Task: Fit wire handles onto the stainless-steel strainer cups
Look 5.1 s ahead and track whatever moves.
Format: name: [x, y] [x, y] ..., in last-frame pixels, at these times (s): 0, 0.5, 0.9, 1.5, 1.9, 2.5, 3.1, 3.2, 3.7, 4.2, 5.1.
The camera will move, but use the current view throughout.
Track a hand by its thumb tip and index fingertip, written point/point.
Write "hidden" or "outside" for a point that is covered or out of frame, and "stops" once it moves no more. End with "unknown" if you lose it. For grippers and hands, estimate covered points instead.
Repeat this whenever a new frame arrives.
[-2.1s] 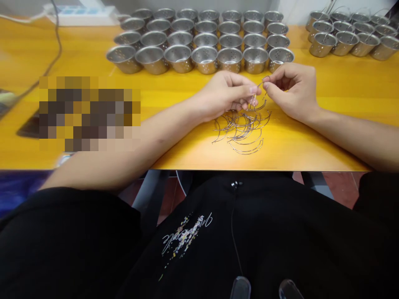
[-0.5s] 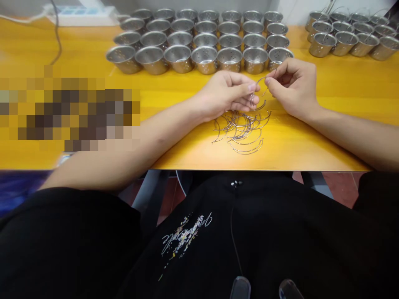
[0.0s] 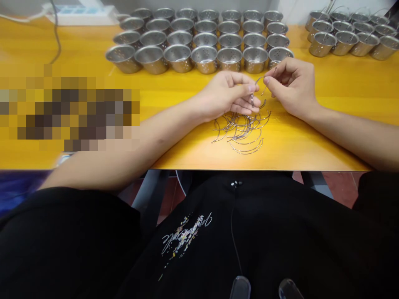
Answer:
curved wire handle: [265, 75] [264, 75] [264, 76] [265, 76] [269, 72] [277, 66] [278, 66] [278, 66] [277, 66] [276, 67] [297, 43]
curved wire handle: [252, 97] [251, 97] [250, 97] [251, 96] [259, 85] [260, 84] [261, 87] [262, 89] [258, 96] [258, 96] [257, 100]
left hand: [263, 81]/[253, 91] [264, 80]/[252, 89] [263, 81]/[256, 89] [263, 84]/[256, 90] [259, 93]/[254, 99] [252, 98]/[251, 100] [253, 92]/[251, 95] [254, 93]/[251, 95] [257, 99]/[252, 95] [255, 95]/[249, 91] [258, 97]/[250, 106]
right hand: [253, 77]/[268, 85] [252, 82]/[263, 83] [255, 82]/[262, 83] [253, 82]/[266, 83] [255, 76]/[266, 78] [260, 67]/[271, 68] [262, 63]/[270, 69] [263, 63]/[270, 69] [264, 62]/[270, 69] [261, 65]/[269, 70] [262, 53]/[258, 55]

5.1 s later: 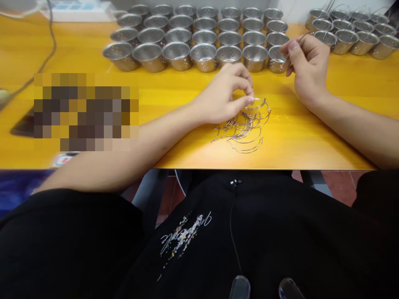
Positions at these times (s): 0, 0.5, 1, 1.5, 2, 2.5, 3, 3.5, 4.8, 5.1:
perforated stainless-steel strainer cup: [278, 59] [278, 59] [277, 61] [285, 55] [251, 74] [240, 66] [240, 70] [245, 78] [248, 83] [248, 84]
curved wire handle: [297, 42] hidden hidden hidden hidden [271, 69] [275, 63] [276, 70] [271, 81] [269, 83]
left hand: [258, 96]/[250, 105] [248, 107]/[246, 106] [250, 106]/[246, 105] [250, 101]/[252, 94] [256, 95]/[257, 61] [242, 94]/[256, 41] [243, 97]/[255, 43] [246, 104]/[259, 58] [254, 111]/[260, 65] [255, 112]/[260, 66]
right hand: [263, 51]/[258, 53] [271, 59]/[270, 57] [277, 67]/[276, 68] [287, 46]/[289, 57] [270, 78]/[260, 81] [268, 63]/[271, 70] [270, 60]/[274, 67] [271, 68]/[272, 87] [266, 84]/[265, 99] [265, 89]/[262, 103]

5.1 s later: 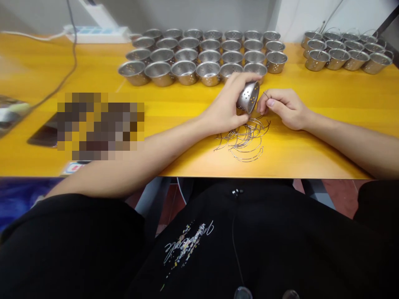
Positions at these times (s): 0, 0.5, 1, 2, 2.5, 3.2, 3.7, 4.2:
perforated stainless-steel strainer cup: [249, 97] [250, 104] [253, 109] stops
curved wire handle: [269, 97] [260, 107] hidden hidden hidden hidden hidden hidden
left hand: [256, 123]/[259, 81] [261, 132]/[265, 93] [263, 131]/[268, 99] [258, 135]/[270, 100] [256, 130]/[267, 98] [255, 122]/[272, 100] [256, 116]/[272, 98] [255, 116]/[272, 102]
right hand: [265, 103]/[263, 114] [263, 118]/[266, 123] [255, 124]/[262, 127] [252, 123]/[265, 125] [253, 121]/[265, 124] [254, 118]/[263, 124] stops

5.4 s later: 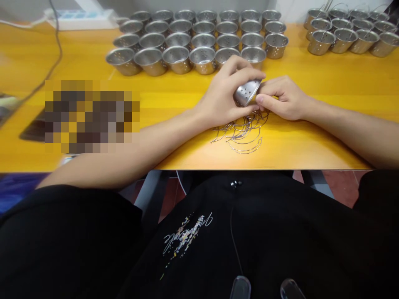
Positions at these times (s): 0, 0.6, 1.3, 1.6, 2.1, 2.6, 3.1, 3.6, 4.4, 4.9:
perforated stainless-steel strainer cup: [247, 92] [242, 80] [237, 69] [235, 66] [231, 65] [231, 65] [235, 71] [240, 75] [249, 87] [244, 82]
curved wire handle: hidden [262, 85] [257, 86] [258, 71] [261, 76] [260, 70] [266, 79] [264, 77] [256, 85] [252, 85]
left hand: [255, 105]/[266, 78] [247, 100]/[249, 57] [243, 85]/[239, 46] [245, 79]/[233, 49] [242, 69]/[227, 51] [230, 50]/[241, 58] [239, 52]/[241, 60] [243, 61]/[240, 60] [256, 84]/[245, 85] [255, 91]/[251, 86]
right hand: [251, 100]/[264, 111] [262, 86]/[256, 92] [257, 90]/[256, 97] [255, 97]/[255, 96] [256, 79]/[264, 73] [254, 74]/[265, 77] [254, 80]/[269, 85] [253, 81]/[271, 86] [249, 91]/[263, 93] [247, 91]/[265, 90]

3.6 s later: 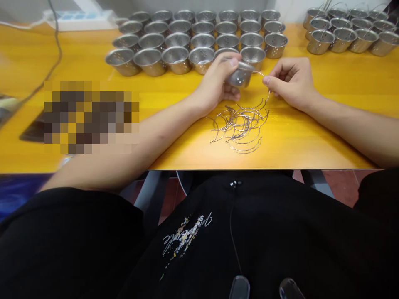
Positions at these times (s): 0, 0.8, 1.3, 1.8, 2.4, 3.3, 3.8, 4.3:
perforated stainless-steel strainer cup: [240, 75] [249, 87] [244, 82] [248, 78] [248, 78] [234, 62] [233, 65] [249, 94]
curved wire handle: [264, 76] [255, 85] [252, 85] [247, 74] [247, 74] hidden hidden [251, 86]
left hand: [242, 61]/[240, 60] [256, 84]/[245, 85] [254, 91]/[251, 86] [257, 71]/[243, 77] [243, 75]/[240, 77] [237, 75]/[239, 74] [241, 76]/[235, 77] [243, 89]/[236, 93]
right hand: [252, 81]/[270, 86] [249, 91]/[263, 93] [247, 91]/[265, 90] [251, 82]/[262, 80] [252, 80]/[262, 75] [249, 90]/[261, 86] [250, 96]/[256, 88] [249, 97]/[261, 86]

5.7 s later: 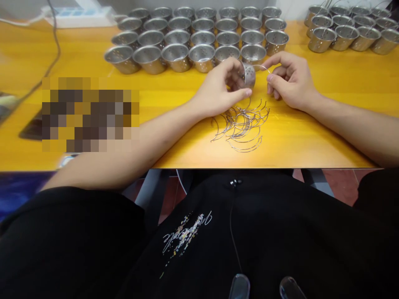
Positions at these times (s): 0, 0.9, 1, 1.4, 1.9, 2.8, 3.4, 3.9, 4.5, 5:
perforated stainless-steel strainer cup: [244, 76] [241, 74] [242, 75] [240, 73] [236, 78] [233, 78] [235, 74] [237, 70] [243, 78] [246, 83]
curved wire handle: [264, 68] [262, 64] [262, 64] [263, 69] [261, 71] [262, 75] [262, 70] [265, 58] [261, 68] [265, 79]
left hand: [252, 94]/[244, 79] [251, 89]/[245, 77] [252, 90]/[246, 78] [244, 94]/[249, 85] [241, 94]/[244, 95] [240, 94]/[236, 49] unknown
right hand: [254, 79]/[262, 74] [260, 73]/[264, 71] [260, 72]/[265, 71] [263, 74]/[262, 80] [262, 68]/[265, 82] [256, 74]/[256, 80] [261, 72]/[257, 67] [272, 65]/[269, 60] [255, 75]/[269, 84] [255, 83]/[267, 87]

